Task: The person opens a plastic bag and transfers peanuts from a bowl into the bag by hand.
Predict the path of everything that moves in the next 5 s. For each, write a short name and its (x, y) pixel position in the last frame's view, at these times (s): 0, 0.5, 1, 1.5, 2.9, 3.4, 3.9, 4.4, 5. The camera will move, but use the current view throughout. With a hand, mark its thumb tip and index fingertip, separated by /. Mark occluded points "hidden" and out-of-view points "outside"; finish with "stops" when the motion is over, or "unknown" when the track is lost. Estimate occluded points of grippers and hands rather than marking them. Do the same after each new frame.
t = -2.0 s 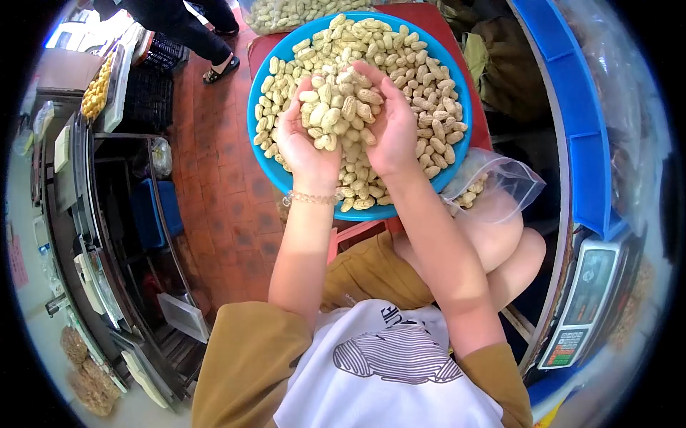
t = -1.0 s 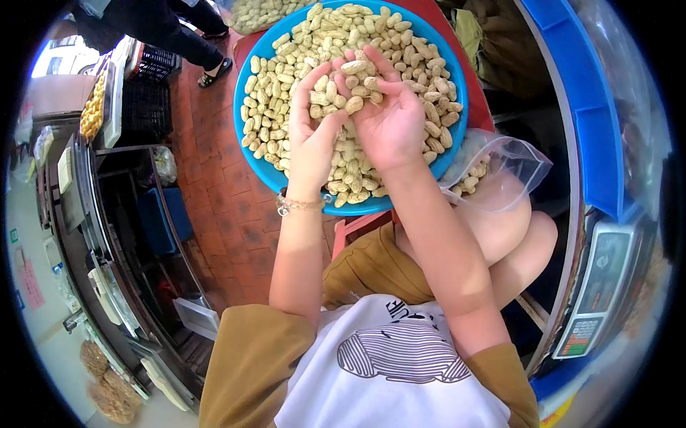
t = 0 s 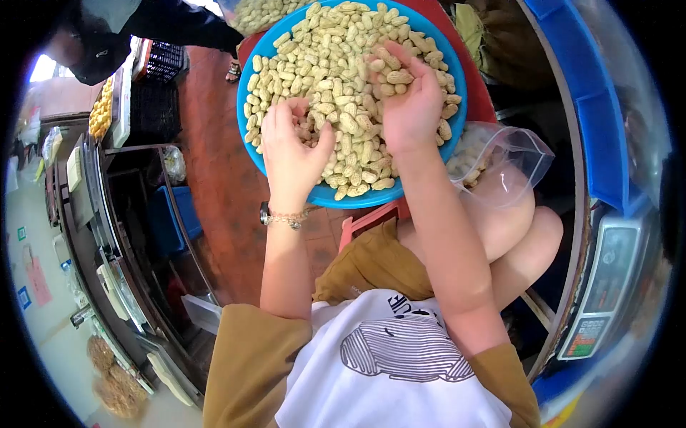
small peanut shell piece: hidden hidden hidden (333, 62) (321, 76) (335, 89) (346, 84) (485, 58) hidden
left hand: (326, 126)/(307, 105) (329, 116)/(328, 103) (287, 119)/(295, 113) (300, 112)/(305, 105) (316, 86)/(314, 71) (328, 93)/(327, 91) (340, 90)/(340, 77) (311, 94)/(314, 85) (302, 111)/(313, 116)
right hand: (418, 60)/(388, 45) (353, 88)/(356, 75) (339, 76)/(348, 75) (342, 52)/(330, 63) (343, 94)/(324, 68) (340, 101)/(345, 99) (359, 81)/(363, 82) (486, 60)/(486, 58) (356, 90)/(368, 74)

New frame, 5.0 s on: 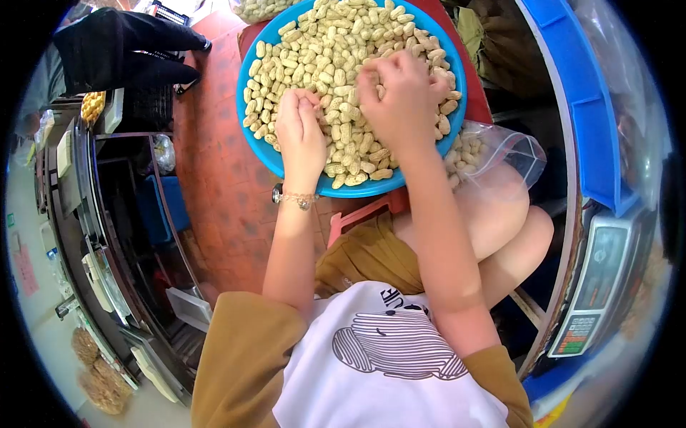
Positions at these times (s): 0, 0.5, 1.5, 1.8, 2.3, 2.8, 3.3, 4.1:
handful of peanuts: hidden hidden (350, 80) (351, 83) (360, 84) (366, 91) (370, 103) (522, 221)
left hand: (305, 97)/(315, 103) (284, 97)/(292, 92) (329, 70)/(336, 62) (321, 57)/(337, 43) (317, 68)/(327, 43) (325, 70)/(340, 45) (322, 82)/(338, 45) (504, 190)/(526, 165)
right hand: (361, 79)/(374, 65) (361, 85)/(361, 72) (357, 58)/(358, 48) (381, 47)/(360, 37) (398, 52)/(370, 32) (401, 65)/(372, 40) (416, 80)/(388, 44) (548, 211)/(544, 180)

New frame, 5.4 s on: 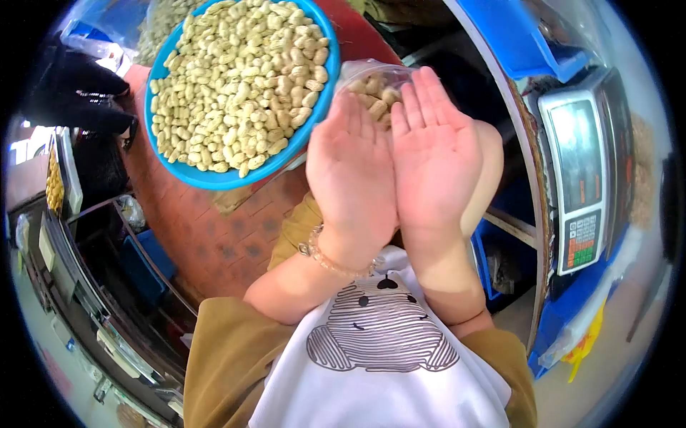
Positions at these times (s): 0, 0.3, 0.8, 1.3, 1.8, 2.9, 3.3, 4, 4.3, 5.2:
left hand: (334, 107)/(357, 83) (388, 168)/(392, 109) (310, 142)/(310, 134) (191, 119)/(200, 105) (196, 78)/(179, 66) (206, 91)/(191, 73) (207, 90)/(191, 73) (191, 89)/(179, 82) (194, 87)/(182, 80) (195, 87)/(200, 80)
right hand: (453, 105)/(422, 72) (418, 101)/(433, 63) (428, 59)/(432, 53) (304, 67)/(296, 31) (182, 132)/(160, 104) (452, 287)/(450, 286) (504, 241)/(506, 236) (194, 57)/(206, 48) (202, 77)/(211, 74) (200, 92)/(207, 83)

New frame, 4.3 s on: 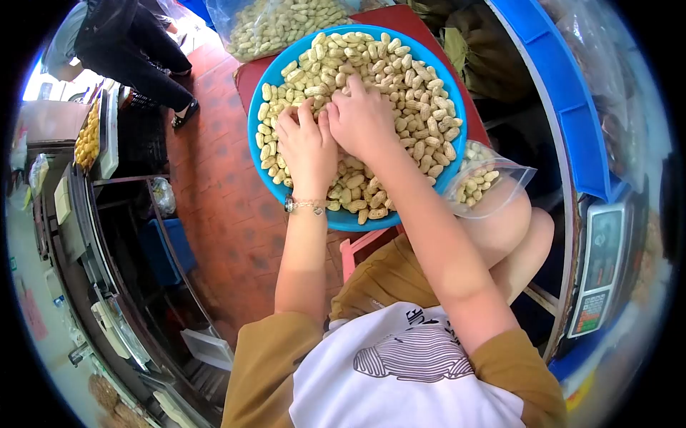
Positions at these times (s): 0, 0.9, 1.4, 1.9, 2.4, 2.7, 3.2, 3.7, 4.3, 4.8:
handful of peanuts: hidden hidden hidden (332, 123) (340, 116) (346, 122) (346, 137) (375, 119) (410, 125) (398, 135)
single peanut: hidden hidden hidden hidden hidden hidden hidden (358, 115) (220, 128) hidden
left hand: (325, 115)/(310, 101) (332, 118)/(333, 111) (329, 114)/(335, 113) (309, 109)/(324, 103) (302, 111)/(315, 89) (300, 122)/(308, 93) (304, 131)/(312, 104) (352, 119)/(348, 110) (221, 130)/(217, 132) (270, 116)/(281, 106)
right hand: (332, 107)/(338, 105) (335, 125)/(339, 116) (335, 121)/(339, 114) (346, 96)/(341, 94) (371, 87)/(351, 77) (388, 91)/(355, 75) (367, 116)/(358, 90) (373, 108)/(383, 90) (397, 118)/(405, 109) (410, 117)/(399, 105)

